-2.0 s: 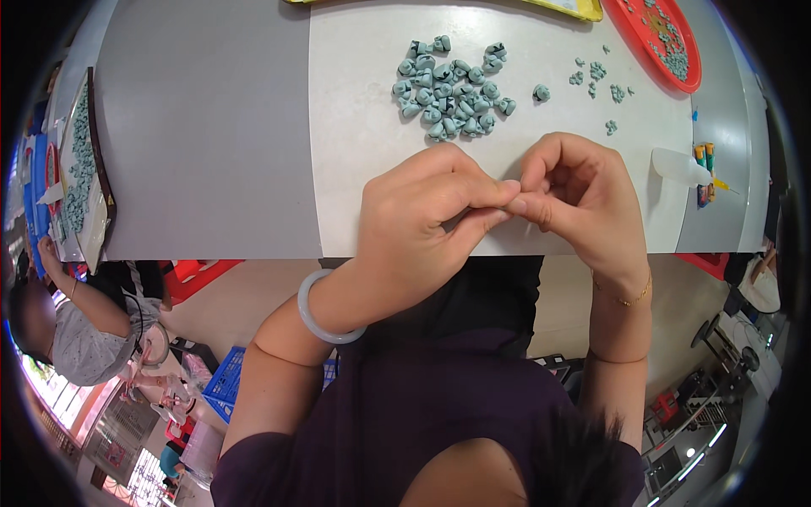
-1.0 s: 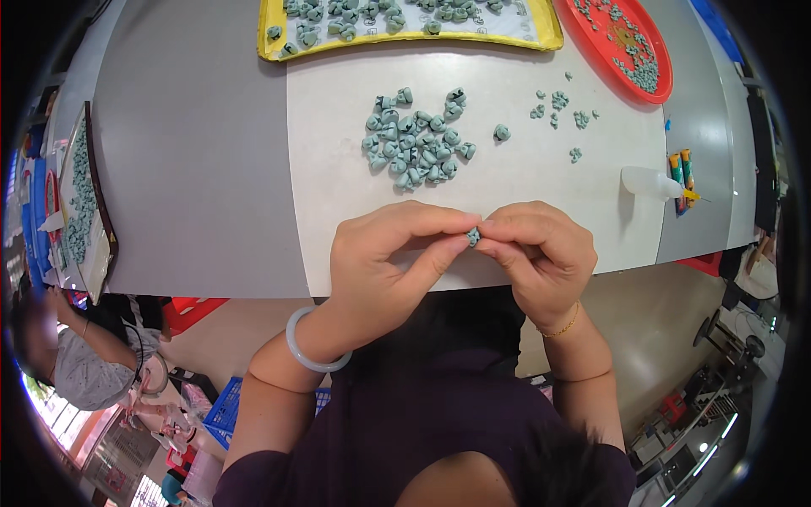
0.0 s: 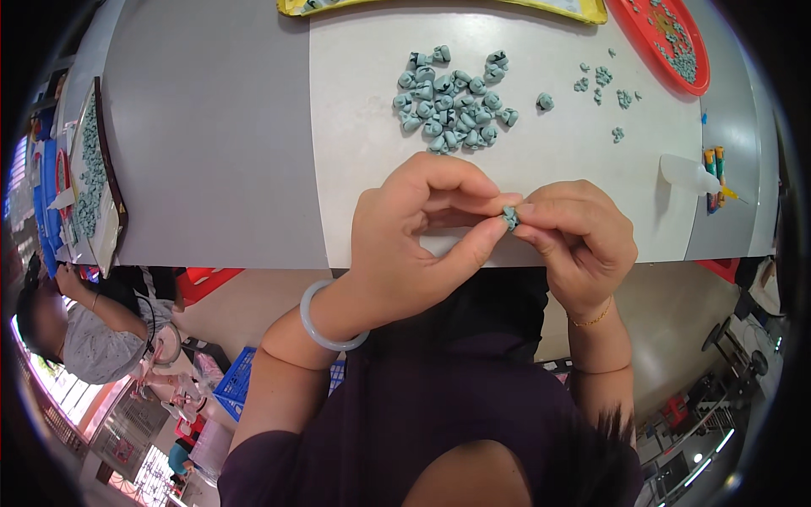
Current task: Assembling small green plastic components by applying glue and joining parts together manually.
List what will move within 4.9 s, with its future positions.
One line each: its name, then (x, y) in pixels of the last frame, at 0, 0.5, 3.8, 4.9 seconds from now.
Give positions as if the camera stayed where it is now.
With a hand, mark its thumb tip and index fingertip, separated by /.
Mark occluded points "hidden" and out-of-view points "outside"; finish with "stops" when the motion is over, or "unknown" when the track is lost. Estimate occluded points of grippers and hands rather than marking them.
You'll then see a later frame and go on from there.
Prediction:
glue bottle with yellow needle tip: (687, 174) (687, 174) (687, 174) (606, 231)
green plastic figure body: (441, 55) (441, 55) hidden (498, 204)
left hand: (491, 227)/(484, 183) (490, 219)/(486, 186) (427, 76)/(429, 52) (499, 221)/(497, 190)

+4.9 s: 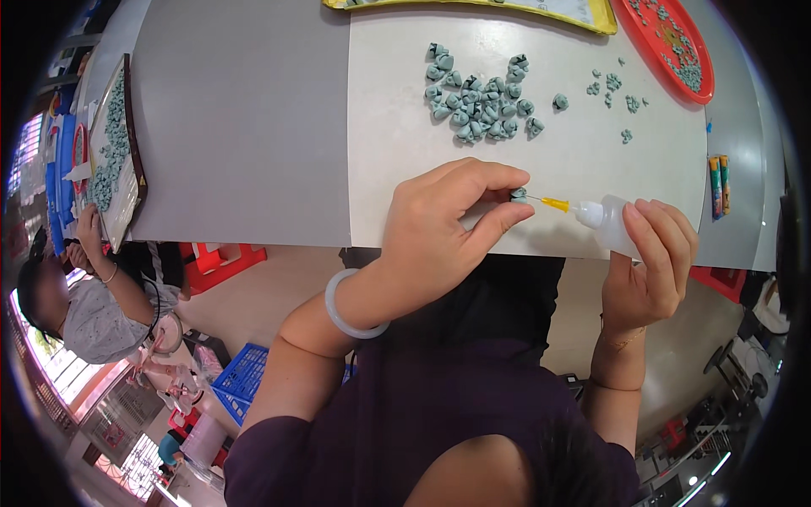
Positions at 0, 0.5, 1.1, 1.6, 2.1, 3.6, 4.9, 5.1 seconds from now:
glue bottle with yellow needle tip: (617, 223) (613, 223) (664, 196) (689, 181) stops

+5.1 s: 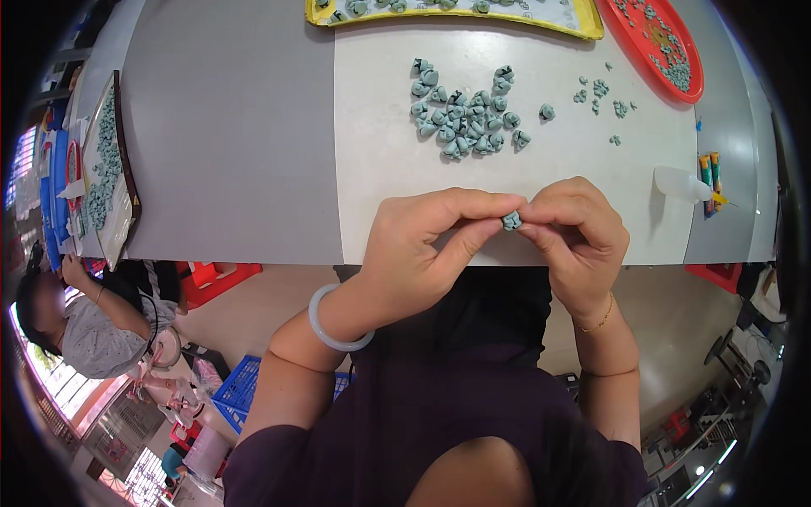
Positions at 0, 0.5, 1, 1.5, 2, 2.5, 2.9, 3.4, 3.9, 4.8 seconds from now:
glue bottle with yellow needle tip: (681, 184) (681, 184) (681, 184) (681, 184) (681, 184) (665, 181) (636, 207) (603, 220) (602, 221) (609, 219)
green plastic figure body: (421, 66) (421, 66) (421, 66) (421, 66) (449, 107) (475, 150) (493, 184) (503, 199) stops
left hand: (494, 227)/(511, 204) (492, 227)/(508, 212) (488, 226)/(507, 207) (384, 18)/outside (378, 78)/(399, 68) (399, 191)/(407, 163) (479, 196)/(488, 169) (502, 216)/(502, 188) (505, 214)/(499, 185) (503, 213)/(499, 182)
right hand: (518, 224)/(524, 210) (515, 230)/(521, 221) (514, 223)/(521, 212) (523, 219)/(528, 204) (514, 218)/(516, 201) (646, 189)/(682, 173) (611, 213)/(628, 183) (604, 219)/(613, 201) (610, 214)/(611, 201) (611, 214)/(617, 198)

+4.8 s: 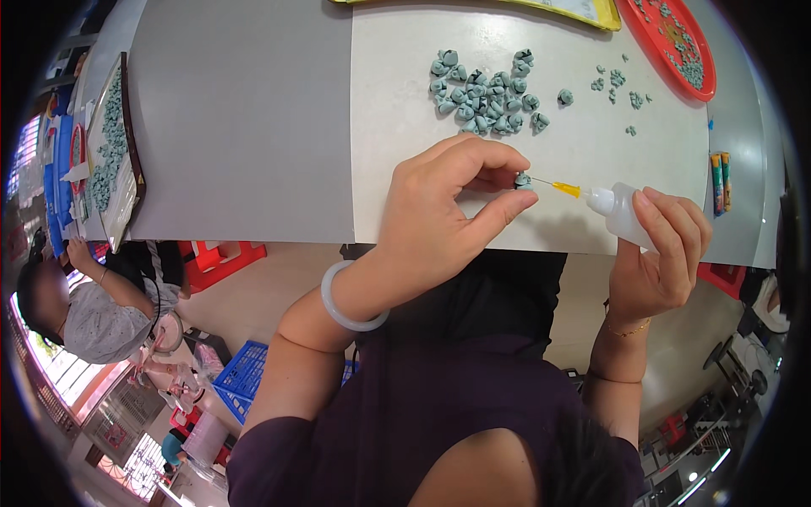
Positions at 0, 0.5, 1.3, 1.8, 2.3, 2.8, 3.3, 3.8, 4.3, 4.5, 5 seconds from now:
glue bottle with yellow needle tip: (629, 213) (693, 177) stops
green plastic figure body: (522, 180) (523, 183) (523, 186) (523, 187) (522, 185) (523, 187) (523, 194) (530, 201) (519, 210) (522, 208) hidden
left hand: (522, 201)/(519, 169) (521, 198)/(519, 169) (514, 203)/(515, 173) (519, 201)/(515, 172) (520, 201)/(517, 172) (518, 205)/(519, 174) (518, 207)/(526, 182) (519, 210)/(528, 185) (504, 208)/(520, 192) (506, 204)/(519, 192) (449, 60)/(447, 39)
right hand: (629, 209)/(638, 192) (671, 170)/(693, 158) (628, 139)/(630, 139) (628, 164)/(627, 156) (611, 166)/(618, 161) (596, 165)/(598, 156) (543, 200)/(548, 192) (533, 210)/(541, 188) (529, 214)/(532, 200) (528, 212)/(535, 201) (521, 211)/(527, 195)

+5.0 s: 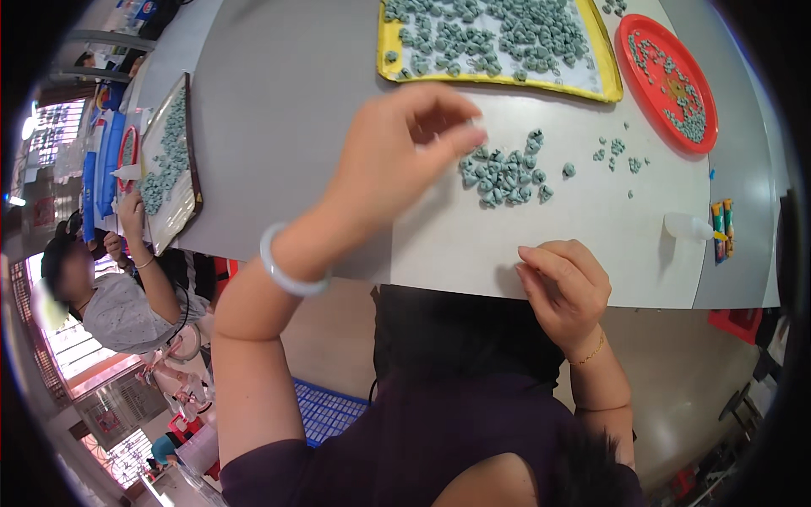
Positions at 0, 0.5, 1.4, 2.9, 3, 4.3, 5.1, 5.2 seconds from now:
glue bottle with yellow needle tip: (687, 227) (687, 227) (662, 253) (599, 260) (605, 258) (684, 222) stops
green plastic figure body: hidden hidden (493, 243) (520, 239) (519, 239) (498, 238) (522, 232) (519, 230)
left hand: (476, 141)/(476, 121) (472, 144)/(473, 142) (486, 245)/(485, 230) (521, 253)/(517, 231) unknown
right hand: (529, 265)/(531, 252) (535, 266)/(533, 256) (643, 254)/(654, 226) (609, 256)/(604, 248) unknown

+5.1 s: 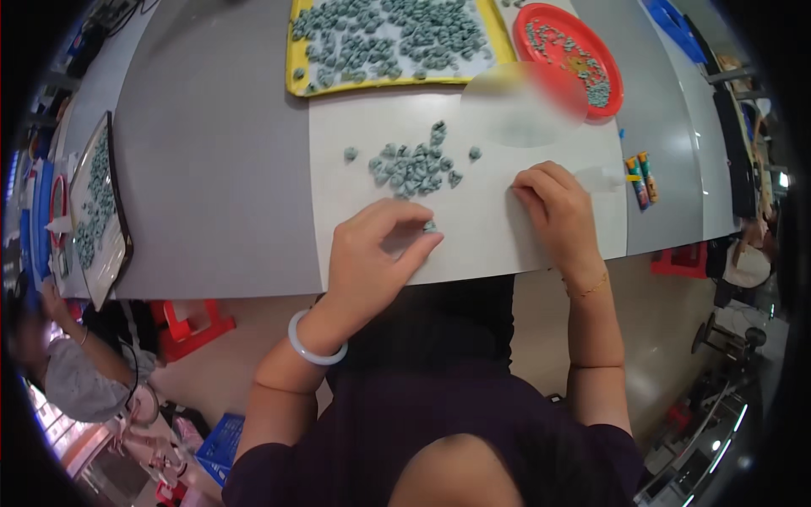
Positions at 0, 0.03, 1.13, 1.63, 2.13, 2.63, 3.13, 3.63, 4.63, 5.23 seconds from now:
green plastic figure body: (430, 227) (426, 226) (434, 251) (434, 247) (429, 254) (429, 241) hidden hidden hidden hidden
left hand: (435, 236)/(424, 219) (431, 238)/(422, 220) (428, 260)/(428, 241) (415, 251)/(426, 235) (414, 254)/(427, 240) (423, 254)/(426, 232) (392, 267)/(392, 259) (402, 262)/(399, 251) (344, 350)/(353, 353) (319, 357)/(330, 352)
right hand: (525, 189)/(527, 186) (521, 190)/(523, 186) (438, 251)/(447, 237) (439, 253)/(442, 239) (437, 256)/(438, 246) (442, 243)/(442, 238) (413, 263)/(413, 259) (418, 256)/(420, 251) (419, 250)/(413, 237) (419, 250)/(411, 239)

